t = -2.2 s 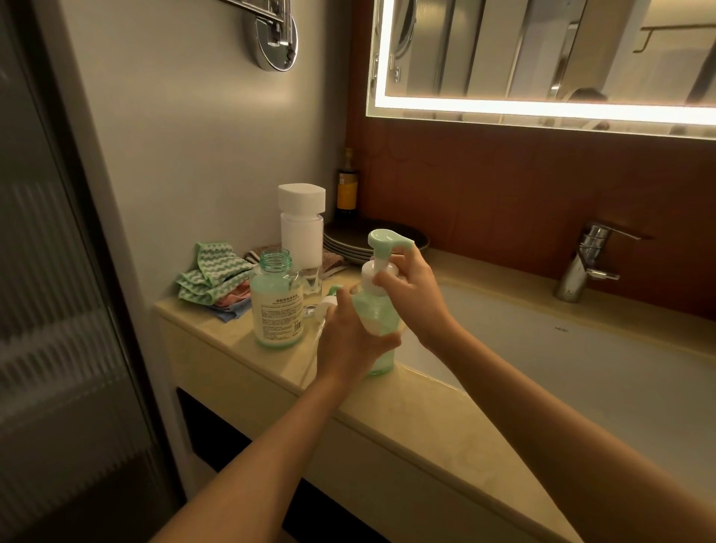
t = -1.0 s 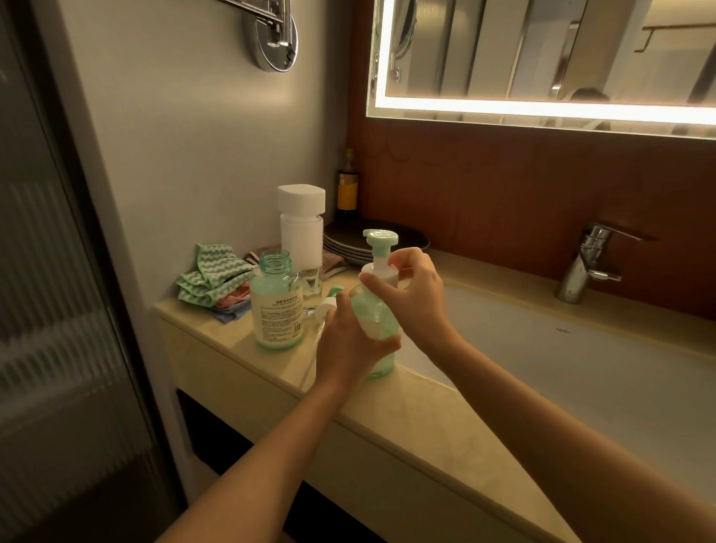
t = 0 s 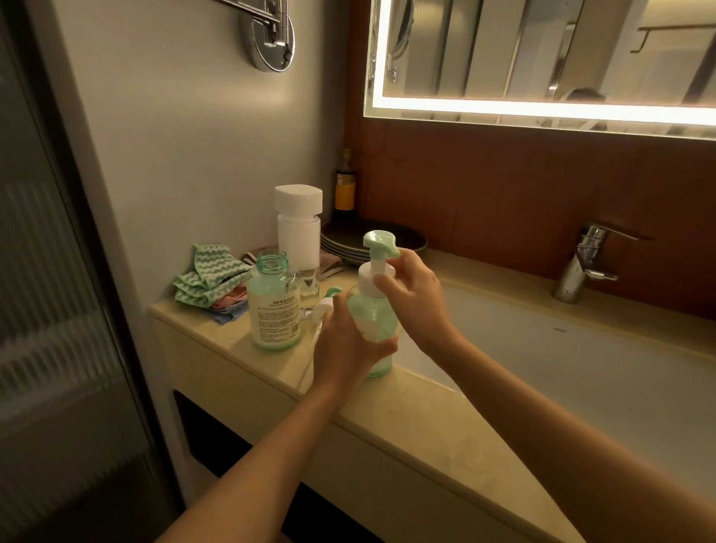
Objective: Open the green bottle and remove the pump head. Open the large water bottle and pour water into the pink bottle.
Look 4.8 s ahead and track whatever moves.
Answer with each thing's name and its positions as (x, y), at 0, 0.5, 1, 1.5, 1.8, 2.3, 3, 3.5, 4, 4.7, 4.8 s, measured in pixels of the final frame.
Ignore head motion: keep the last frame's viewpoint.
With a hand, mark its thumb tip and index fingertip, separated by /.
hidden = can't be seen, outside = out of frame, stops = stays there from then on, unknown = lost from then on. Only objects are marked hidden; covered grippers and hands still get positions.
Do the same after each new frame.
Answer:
translucent green bottle: (374, 327) (374, 327) (373, 327) (373, 327) (373, 328) (372, 319) (374, 292) (374, 290) (357, 291) stops
green and white pump head: (376, 269) (377, 269) (379, 269) (378, 269) (377, 269) (414, 218) (418, 273) (398, 284) (396, 285) hidden hidden
left hand: (398, 338)/(352, 295) (397, 338)/(352, 294) (399, 341)/(352, 295) (399, 343)/(352, 294) (399, 342)/(352, 298) (396, 341)/(349, 297) (396, 310)/(352, 274) (406, 308)/(341, 257) (333, 248)/(310, 239) (233, 237)/(251, 212) (235, 240)/(253, 214)
right hand: (371, 271)/(378, 249) (367, 275)/(375, 250) (366, 274)/(382, 240) (359, 275)/(382, 240) (365, 277)/(378, 242) (393, 228)/(405, 216) (403, 274)/(412, 285) (392, 271)/(399, 286) (407, 206)/(413, 215) (273, 233)/(314, 219) (276, 239)/(310, 225)

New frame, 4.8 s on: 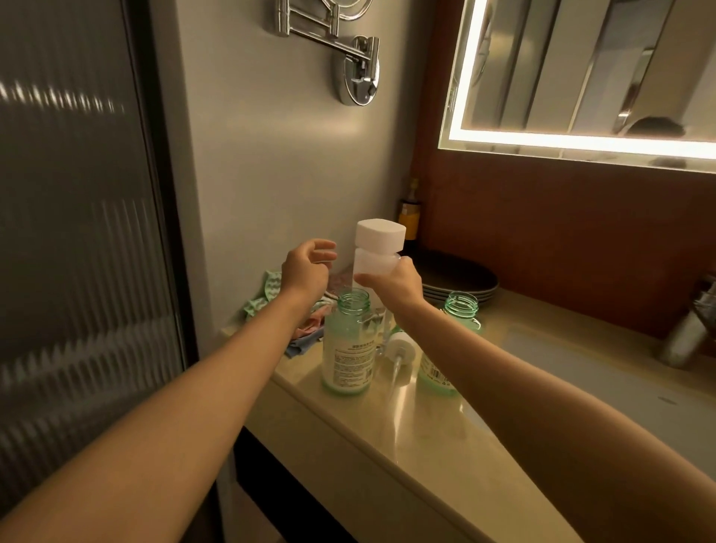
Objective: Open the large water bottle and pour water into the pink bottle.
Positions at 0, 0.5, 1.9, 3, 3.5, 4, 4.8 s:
large frosted white water bottle: (374, 288) (376, 258) (509, 428) (505, 414) stops
white rounded square cap: (380, 235) (389, 190) (515, 303) (526, 317) stops
left hand: (314, 273)/(333, 248) (327, 239)/(338, 215) (456, 346)/(451, 323) (534, 398)/(470, 335) (532, 402)/(470, 337) (535, 405)/(470, 342) (533, 407)/(468, 343)
right hand: (354, 275)/(387, 261) (361, 231)/(391, 223) (476, 367)/(505, 335) (502, 269)/(502, 239) (483, 293)/(484, 249) (484, 277)/(497, 237) (490, 320)/(483, 266)

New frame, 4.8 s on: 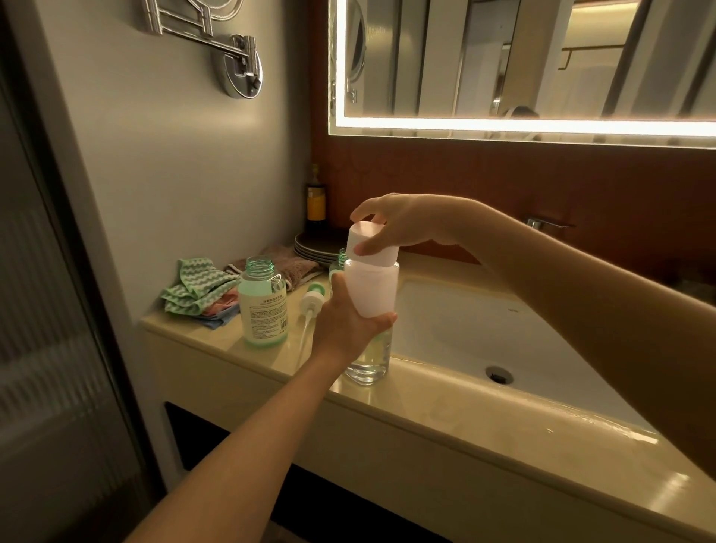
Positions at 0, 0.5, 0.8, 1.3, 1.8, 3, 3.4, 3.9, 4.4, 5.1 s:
large frosted white water bottle: (369, 317) (370, 317) (370, 317) (369, 317) (370, 317) (370, 317) (370, 318) (367, 317) (342, 309) (342, 307)
white rounded square cap: (373, 243) (372, 244) (372, 245) (372, 245) (372, 245) (372, 244) (373, 243) (375, 231) (395, 327) (391, 369)
left hand: (395, 312)/(350, 279) (396, 314)/(350, 277) (395, 314)/(349, 277) (394, 315)/(350, 278) (395, 315)/(350, 278) (395, 317)/(350, 278) (395, 317)/(350, 279) (392, 316)/(349, 279) (367, 313)/(324, 272) (400, 343)/(368, 303)
right hand: (348, 250)/(347, 217) (345, 245)/(337, 223) (335, 235)/(361, 227) (335, 233)/(362, 228) (336, 227)/(352, 223) (339, 255)/(343, 206) (344, 245)/(349, 221) (351, 233)/(365, 199) (378, 346)/(390, 302) (423, 352)/(444, 322)

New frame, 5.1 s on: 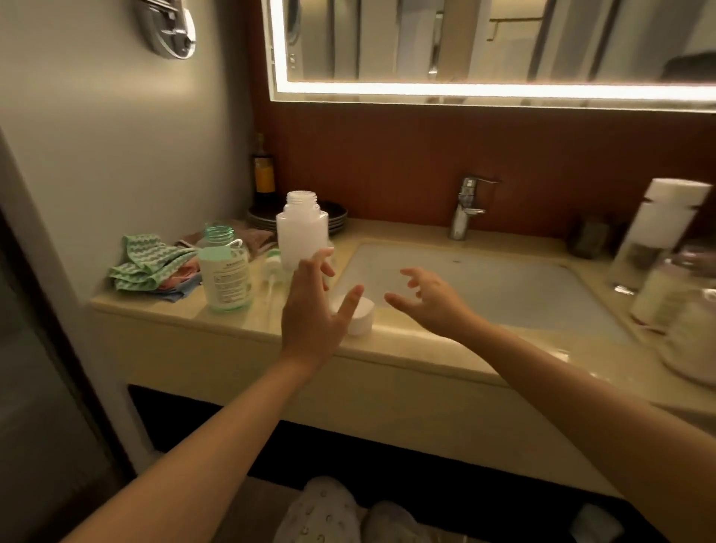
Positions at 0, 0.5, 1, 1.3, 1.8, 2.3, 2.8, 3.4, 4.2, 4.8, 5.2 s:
large frosted pale pink water bottle: (649, 246) (649, 246) (649, 246) (650, 239) (596, 232) (521, 288) (504, 296) stops
pinkish white rounded square cap: (677, 191) (677, 191) (672, 191) (667, 193) (607, 172) (532, 213) (522, 216) stops
left hand: (362, 281)/(330, 250) (573, 265)/(545, 231) (649, 235)/(614, 212) (665, 246)/(642, 223) (601, 237)/(577, 212) (536, 286)/(506, 251) (520, 292)/(491, 250) stops
right hand: (382, 292)/(398, 267) (590, 232)/(602, 216) (670, 178)/(701, 162) (657, 186)/(678, 178) (596, 162)/(617, 155) (519, 205)/(541, 187) (502, 195)/(529, 157) (485, 216)/(507, 176) (488, 221)/(498, 175) (481, 207)/(503, 186) (483, 205)/(493, 180)

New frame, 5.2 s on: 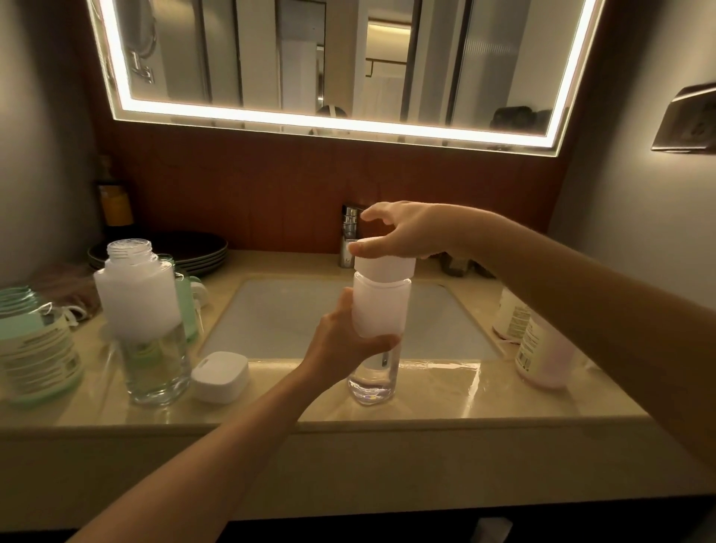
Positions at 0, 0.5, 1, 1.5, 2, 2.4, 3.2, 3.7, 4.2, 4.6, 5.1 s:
large frosted pale pink water bottle: (378, 338) (378, 339) (377, 338) (377, 338) (378, 338) (377, 338) (378, 339) (378, 338) (377, 331) (377, 329) (392, 322)
pinkish white rounded square cap: (384, 259) (383, 259) (384, 258) (385, 258) (384, 258) (384, 257) (384, 257) (384, 259) (435, 254) (431, 365) (448, 370)
left hand: (396, 332)/(365, 287) (397, 332)/(366, 288) (396, 332)/(365, 289) (395, 333)/(364, 288) (396, 334)/(364, 290) (395, 335)/(365, 290) (396, 335)/(365, 291) (395, 334)/(365, 290) (397, 337)/(366, 294) (397, 340)/(367, 301) (411, 333)/(388, 285)
right hand: (345, 249)/(358, 219) (345, 248)/(357, 217) (340, 247)/(349, 211) (345, 252)/(352, 210) (343, 243)/(357, 210) (354, 260)/(349, 216) (349, 246)/(366, 232) (352, 253)/(365, 226) (421, 238)/(430, 230) (410, 364)/(425, 335) (527, 324)/(587, 315)

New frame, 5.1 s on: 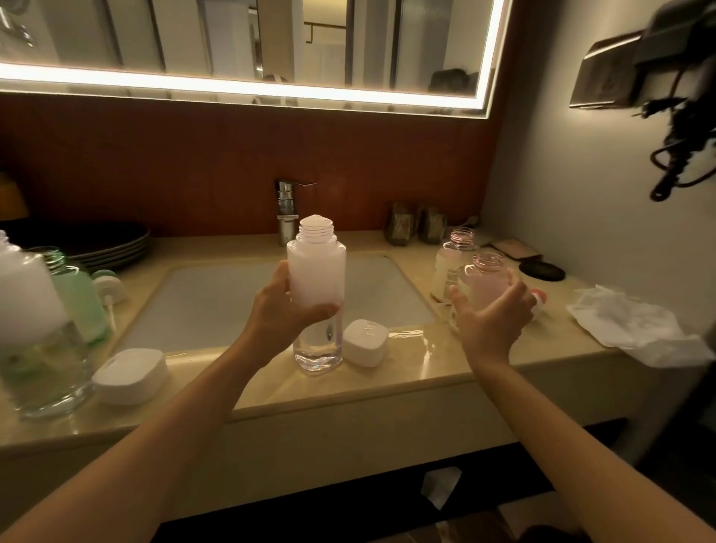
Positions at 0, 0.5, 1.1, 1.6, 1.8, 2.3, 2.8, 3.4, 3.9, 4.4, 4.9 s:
large frosted pale pink water bottle: (317, 297) (318, 295) (231, 280) (238, 271) (236, 274) (243, 262) (246, 250) (249, 245) stops
translucent pink bottle: (481, 291) (473, 293) (304, 301) (301, 311) (303, 309) (307, 308) stops
left hand: (336, 305)/(309, 258) (338, 305)/(310, 261) (259, 293)/(219, 247) (259, 290)/(228, 240) (260, 290)/(238, 239) (258, 287)/(251, 236) (253, 286)/(253, 230) (252, 281)/(260, 224) (252, 277)/(264, 221) stops
right hand: (453, 285)/(507, 270) (447, 285)/(497, 261) (293, 295)/(332, 254) (285, 313)/(326, 275) stops

